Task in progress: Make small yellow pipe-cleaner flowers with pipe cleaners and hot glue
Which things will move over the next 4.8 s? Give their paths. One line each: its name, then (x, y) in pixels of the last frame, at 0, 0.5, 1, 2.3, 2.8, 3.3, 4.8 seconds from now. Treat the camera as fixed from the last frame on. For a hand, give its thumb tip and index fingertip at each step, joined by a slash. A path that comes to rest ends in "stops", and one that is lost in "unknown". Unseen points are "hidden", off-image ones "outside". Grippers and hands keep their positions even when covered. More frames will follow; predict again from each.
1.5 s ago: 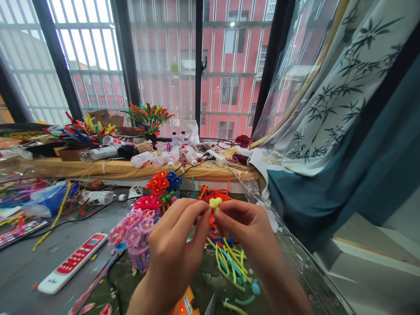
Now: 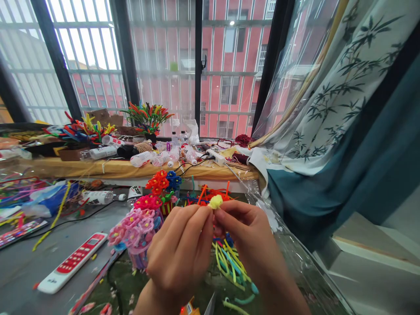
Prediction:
small yellow pipe-cleaner flower: (216, 202) (217, 203) (217, 203) (215, 210) (211, 212) (211, 212) (215, 213)
left hand: (206, 214)/(212, 215) (207, 215)/(212, 215) (209, 214)/(217, 216) (211, 215)/(212, 225) (215, 216)/(211, 225) (208, 212)/(207, 219) (208, 219)/(213, 230)
right hand: (211, 215)/(214, 215) (212, 215)/(216, 215) (212, 215)/(213, 217) (214, 217)/(208, 224) (212, 219)/(212, 229) (212, 216)/(208, 224) (217, 222)/(216, 232)

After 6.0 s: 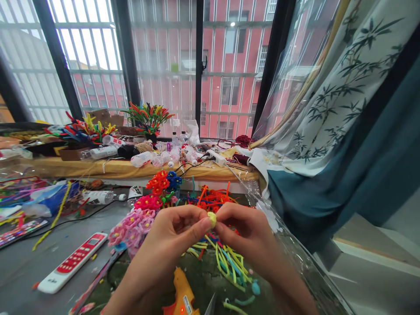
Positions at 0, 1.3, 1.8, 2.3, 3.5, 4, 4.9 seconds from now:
small yellow pipe-cleaner flower: (211, 219) (213, 203) (212, 202) (211, 203) (209, 205) (207, 205) (209, 209)
left hand: (217, 219)/(213, 232) (206, 211)/(207, 214) (204, 210)/(206, 211) (204, 213)/(208, 213) (203, 209)/(204, 214) (202, 209)/(204, 218) (205, 209)/(202, 221)
right hand: (212, 227)/(212, 235) (215, 208)/(214, 221) (211, 213)/(209, 218) (213, 211)/(209, 222) (207, 214)/(207, 228) (210, 212)/(207, 220) (213, 215)/(210, 226)

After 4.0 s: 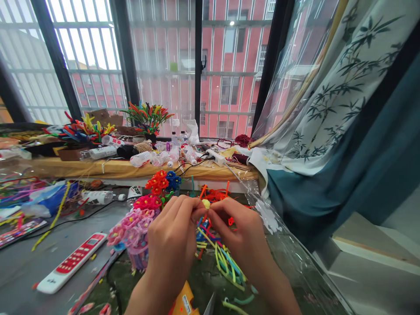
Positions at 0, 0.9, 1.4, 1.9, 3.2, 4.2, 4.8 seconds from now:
small yellow pipe-cleaner flower: (206, 205) (207, 208) (209, 208) (203, 214) (213, 205) (214, 208) (213, 211)
left hand: (201, 208)/(202, 217) (204, 208)/(201, 220) (204, 210)/(202, 217) (201, 213)/(201, 226) (206, 216)/(208, 216) (206, 215)/(212, 219) (207, 213)/(207, 225)
right hand: (208, 212)/(206, 219) (211, 214)/(209, 225) (214, 215)/(211, 223) (208, 221)/(202, 231) (214, 213)/(212, 221) (216, 218)/(215, 224) (213, 220)/(215, 227)

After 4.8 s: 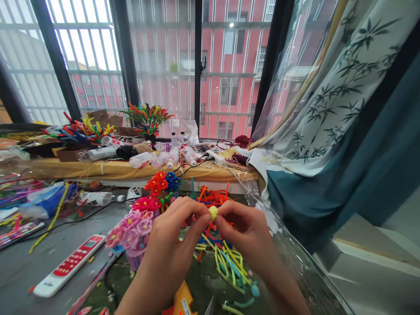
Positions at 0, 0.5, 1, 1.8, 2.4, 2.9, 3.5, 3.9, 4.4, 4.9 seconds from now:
small yellow pipe-cleaner flower: (213, 213) (214, 218) (214, 221) (222, 228) (218, 221) (214, 211) (211, 212) (209, 215) (213, 223) (214, 227)
left hand: (206, 215)/(207, 228) (211, 218)/(208, 231) (212, 218)/(208, 231) (221, 237)/(219, 226) (214, 227)/(218, 217) (203, 219)/(209, 218) (203, 219)/(208, 222) (202, 218)/(207, 225) (209, 223)/(208, 236) (208, 226)/(208, 237)
right hand: (212, 222)/(214, 229) (213, 228)/(215, 233) (212, 226)/(214, 236) (218, 230)/(213, 237) (217, 226)/(212, 229) (213, 219)/(211, 228) (213, 220)/(211, 228) (213, 222)/(210, 230) (220, 225)/(214, 237) (218, 224)/(213, 239)

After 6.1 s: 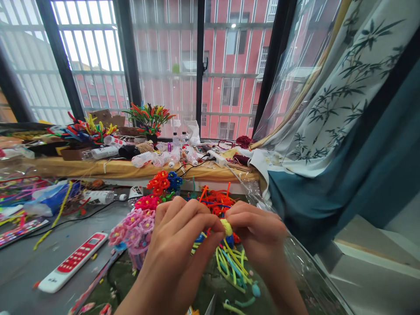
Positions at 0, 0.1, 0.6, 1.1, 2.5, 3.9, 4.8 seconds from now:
small yellow pipe-cleaner flower: (226, 227) (226, 229) (219, 217) (214, 214) (220, 226) (217, 223) (214, 217)
left hand: (214, 227)/(219, 238) (214, 228)/(220, 238) (210, 220)/(215, 221) (206, 218)/(212, 220) (222, 230)/(222, 219) (214, 228)/(218, 222) (210, 222)/(217, 215)
right hand: (229, 222)/(221, 239) (230, 221)/(222, 239) (225, 220)/(216, 228) (213, 220)/(212, 222) (217, 222)/(218, 225) (225, 222)/(210, 222) (217, 219)/(207, 222)

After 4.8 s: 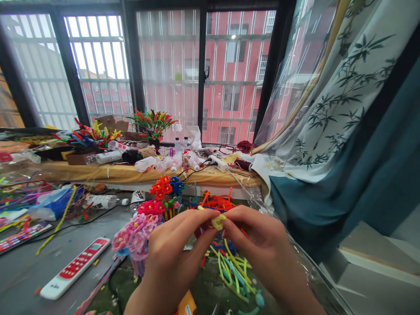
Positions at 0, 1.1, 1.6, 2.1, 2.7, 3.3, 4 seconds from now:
small yellow pipe-cleaner flower: (219, 222) (216, 216) (213, 213) (213, 216) (212, 216) (213, 215) (210, 218)
left hand: (214, 227)/(221, 220) (217, 223)/(218, 214) (216, 218)/(215, 215) (213, 220)/(216, 220) (207, 218)/(210, 217) (207, 221)/(213, 223) (206, 219)/(207, 221)
right hand: (222, 224)/(212, 227) (222, 222)/(215, 216) (218, 221)/(210, 216) (217, 223)/(209, 213) (213, 224)/(205, 215) (218, 223)/(210, 221) (214, 225)/(206, 218)

